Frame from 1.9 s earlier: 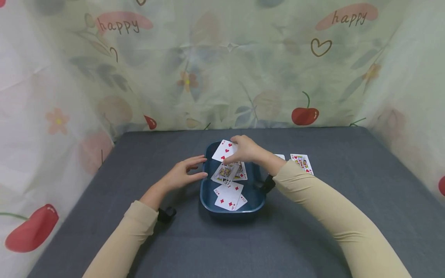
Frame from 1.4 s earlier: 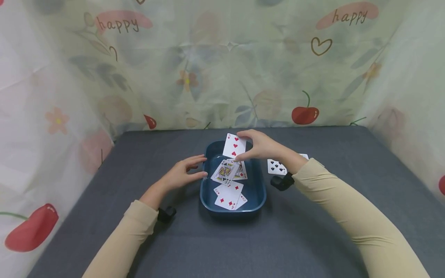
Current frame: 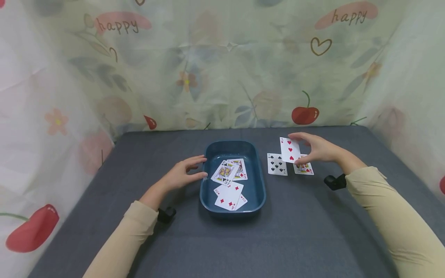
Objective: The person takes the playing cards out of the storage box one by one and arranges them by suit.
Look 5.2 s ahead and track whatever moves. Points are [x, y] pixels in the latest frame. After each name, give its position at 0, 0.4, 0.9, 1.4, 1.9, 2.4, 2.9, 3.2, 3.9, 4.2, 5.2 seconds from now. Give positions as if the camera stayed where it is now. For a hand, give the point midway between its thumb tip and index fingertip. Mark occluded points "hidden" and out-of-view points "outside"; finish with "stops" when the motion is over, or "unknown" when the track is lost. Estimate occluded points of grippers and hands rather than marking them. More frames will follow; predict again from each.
three of hearts card: [290, 150] [299, 155] [302, 161] stops
right hand: [288, 150] [297, 155] [300, 159] [299, 161] [298, 161] [276, 147] [239, 139] [222, 144] [219, 158] [220, 165] [220, 166]

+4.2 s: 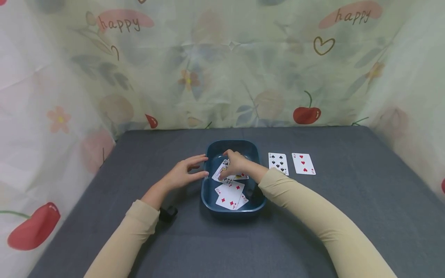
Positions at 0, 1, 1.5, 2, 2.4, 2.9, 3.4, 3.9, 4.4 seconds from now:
king of clubs card: [225, 171] [223, 170] [224, 159] [236, 149] [253, 147] [282, 144] [310, 148] [328, 157] [330, 162]
right hand: [221, 164] [221, 165] [221, 155] [233, 147] [250, 144] [278, 142] [307, 146] [322, 154] [323, 160]

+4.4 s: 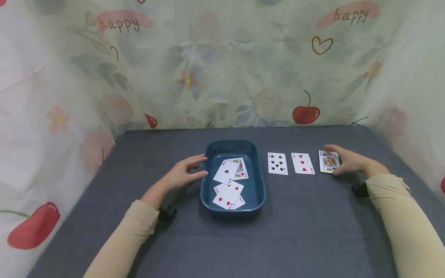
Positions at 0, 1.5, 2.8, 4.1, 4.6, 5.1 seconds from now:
right hand: [323, 160] [257, 133] [221, 162] [220, 168] stops

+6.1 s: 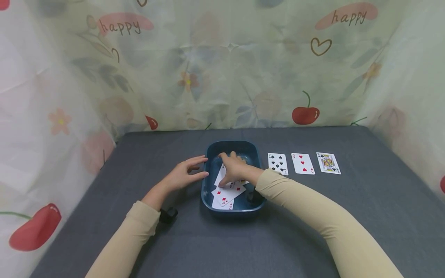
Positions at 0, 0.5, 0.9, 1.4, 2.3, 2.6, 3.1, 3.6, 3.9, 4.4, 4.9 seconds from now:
ace of clubs card: [222, 176] [222, 180] [221, 184] [225, 174] [261, 157] [280, 153] [310, 152] [329, 155] [331, 157] stops
right hand: [218, 169] [220, 167] [220, 165] [225, 156] [260, 140] [279, 136] [305, 136] [322, 139] [325, 142] [323, 143] [321, 144]

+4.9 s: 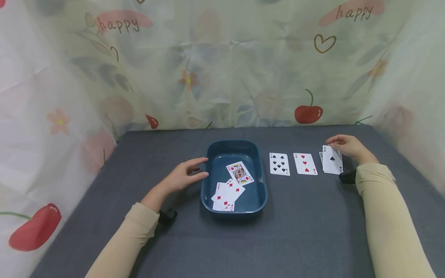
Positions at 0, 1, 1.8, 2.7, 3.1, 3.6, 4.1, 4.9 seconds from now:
four of diamonds card: [229, 192] [229, 192] [229, 192] [229, 192] [227, 194] [221, 190] stops
right hand: [324, 144] [309, 132] [240, 132] [220, 164] [221, 180] [224, 174] [217, 178] [218, 178]

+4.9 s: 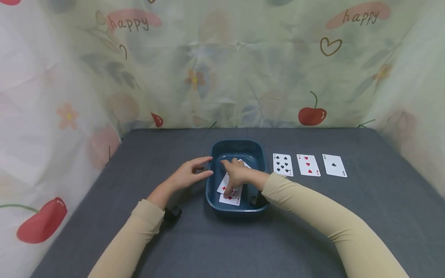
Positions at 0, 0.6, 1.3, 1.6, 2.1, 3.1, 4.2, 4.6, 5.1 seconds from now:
four of diamonds card: [226, 184] [226, 166] [249, 156] [266, 153] [288, 164] [287, 193] [286, 197] stops
right hand: [221, 177] [222, 162] [243, 154] [259, 152] [280, 163] [278, 187] [245, 151] [228, 150] [221, 162]

